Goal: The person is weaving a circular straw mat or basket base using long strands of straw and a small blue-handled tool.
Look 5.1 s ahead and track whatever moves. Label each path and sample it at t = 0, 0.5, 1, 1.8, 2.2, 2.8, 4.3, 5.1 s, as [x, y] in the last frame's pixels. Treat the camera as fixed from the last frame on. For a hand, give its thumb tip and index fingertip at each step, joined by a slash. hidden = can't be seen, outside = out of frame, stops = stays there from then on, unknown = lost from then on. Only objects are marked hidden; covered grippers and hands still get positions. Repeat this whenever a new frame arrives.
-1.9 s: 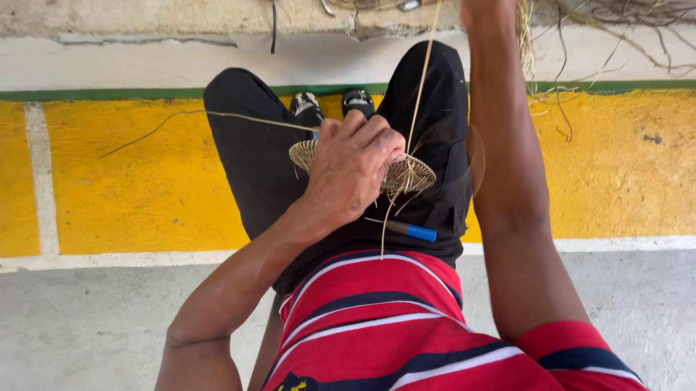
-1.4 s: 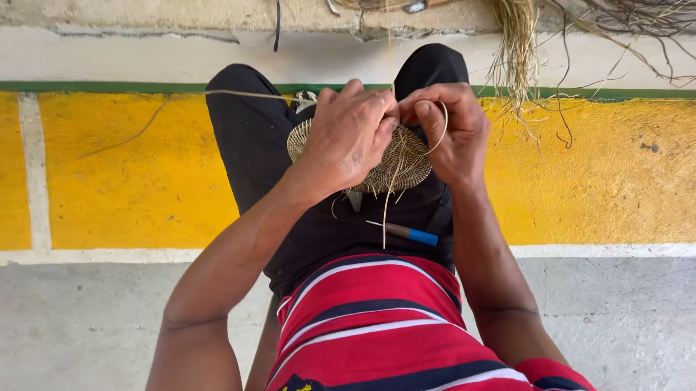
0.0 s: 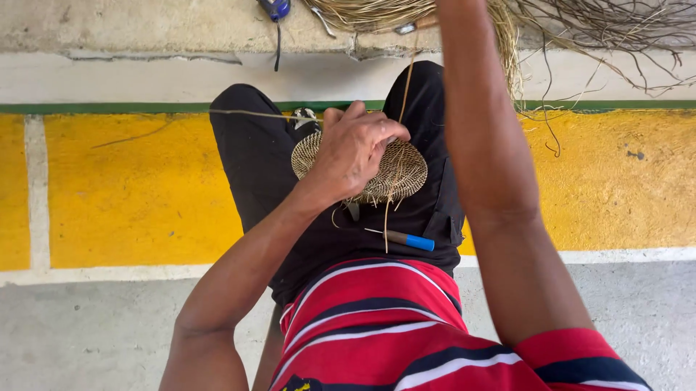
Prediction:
long pale straw weaving strand: [432, 77] [442, 80] [429, 68] [544, 152] [467, 217] [442, 194] [479, 72] [553, 162]
left hand: [387, 142]/[403, 137] [380, 130]/[391, 131] [374, 135]/[391, 129] [376, 140]/[396, 131] [385, 144]/[402, 139] [389, 150]/[406, 148] [384, 133]/[395, 134] [387, 135]/[400, 130]

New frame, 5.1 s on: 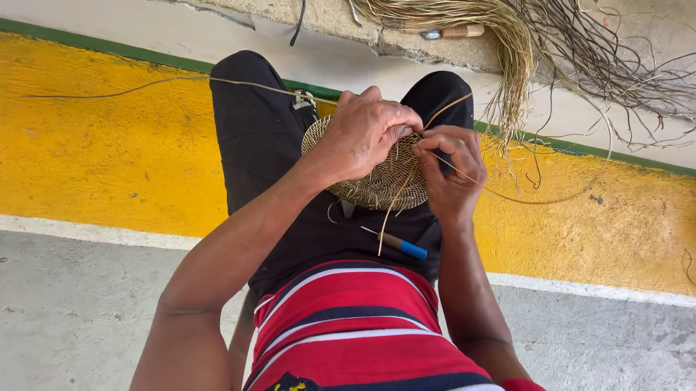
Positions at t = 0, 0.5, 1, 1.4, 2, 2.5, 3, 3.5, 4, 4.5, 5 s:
round woven straw mat: [368, 161] [371, 175] [368, 177] [377, 180] [372, 180] [374, 181] [369, 176] [368, 175] [365, 179] [372, 182] [375, 183]
long pale straw weaving strand: [565, 195] [416, 259] [428, 108] [428, 121] [480, 136] [405, 98] [483, 97] [462, 93] [461, 105] [428, 246] [423, 197]
left hand: [405, 134]/[419, 131] [394, 162]/[416, 158] [404, 160]/[421, 158] [410, 156]/[427, 154] [408, 154]/[423, 152] [406, 148]/[419, 148] [395, 138]/[407, 138] [392, 141]/[407, 137] [391, 142]/[406, 138] [393, 152]/[414, 147] [393, 152]/[412, 149]
right hand: [412, 149]/[423, 144] [421, 150]/[416, 144] [465, 71]/[454, 76] [468, 60]/[459, 78] [433, 110]/[432, 110] outside [664, 21]/outside [432, 151]/[444, 145] [420, 150]/[428, 152] [407, 145]/[402, 137] [423, 136]/[412, 117]

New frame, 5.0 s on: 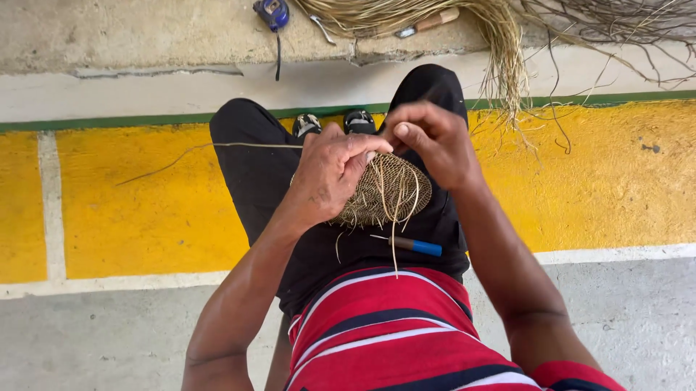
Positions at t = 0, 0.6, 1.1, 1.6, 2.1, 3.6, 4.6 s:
round woven straw mat: [361, 188] [372, 191] [378, 188] [370, 189] [364, 185] [362, 223] [372, 229]
long pale straw weaving strand: [415, 190] [391, 131] [369, 102] [385, 98] [404, 92] [435, 264] [374, 169]
left hand: [371, 155]/[388, 147] [377, 161]/[394, 153] [379, 157]/[392, 152] [373, 150]/[385, 144] [370, 145]/[380, 138] [370, 226]/[393, 203] [382, 235]/[402, 216]
right hand: [397, 132]/[385, 116] [397, 113]/[388, 106] outside/[353, 3] unknown

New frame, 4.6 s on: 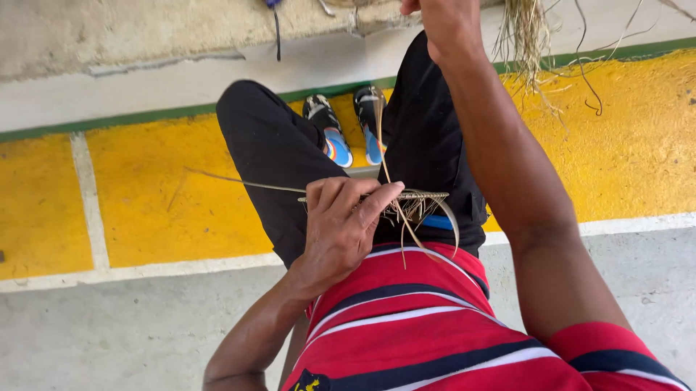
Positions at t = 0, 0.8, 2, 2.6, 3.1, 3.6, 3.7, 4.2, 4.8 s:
round woven straw mat: [374, 204] [374, 173] [367, 158] [363, 157] [363, 158] [369, 200] [370, 206] [371, 194] [367, 186]
long pale straw weaving strand: [381, 141] [366, 71] hidden [382, 40] [404, 49] [459, 276] [463, 290] [453, 274] [377, 96]
left hand: [387, 209]/[404, 189] [378, 145]/[391, 133] [364, 119]/[376, 110] [366, 116]/[377, 104] [365, 122]/[380, 101] [379, 205]/[389, 177] [383, 208]/[376, 192] [392, 208]/[383, 196] [385, 174]/[375, 163]
right hand: outside/[400, 15] outside unknown

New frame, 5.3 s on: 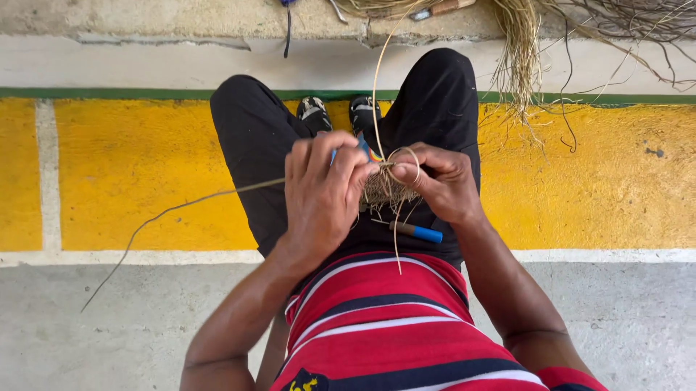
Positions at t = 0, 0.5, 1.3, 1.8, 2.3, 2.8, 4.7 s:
round woven straw mat: [361, 184] [357, 173] [367, 172] [365, 160] [369, 160] [366, 158] [375, 156]
long pale straw weaving strand: [376, 109] [382, 90] [408, 90] [430, 67] [414, 62] [413, 62] [457, 53]
left hand: [375, 167]/[363, 158] [384, 149]/[380, 148] [391, 146]/[407, 138] [385, 115]/[392, 106] [382, 116]/[395, 107] [381, 116]/[397, 105] [391, 101]/[402, 101]
right hand: [399, 170]/[395, 169] [423, 123]/[421, 123] outside outside [422, 122]/[433, 110] [408, 124]/[410, 119] outside

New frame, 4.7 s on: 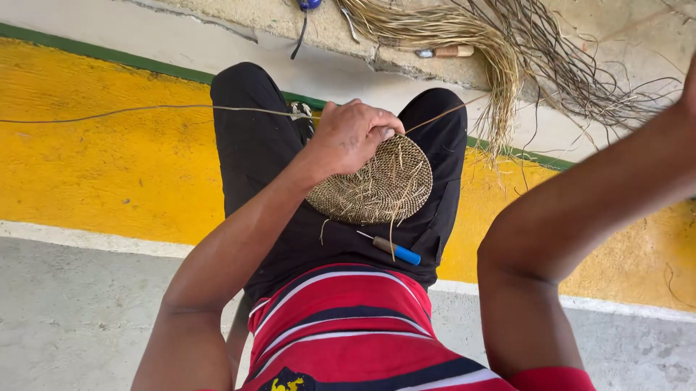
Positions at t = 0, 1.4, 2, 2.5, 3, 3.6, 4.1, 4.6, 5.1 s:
long pale straw weaving strand: [462, 105] [452, 183] [418, 162] [407, 103] [426, 104] [453, 105] [425, 99] [422, 100] [477, 149]
right hand: outside [402, 136]/[398, 129] [417, 119]/[412, 121] outside unknown

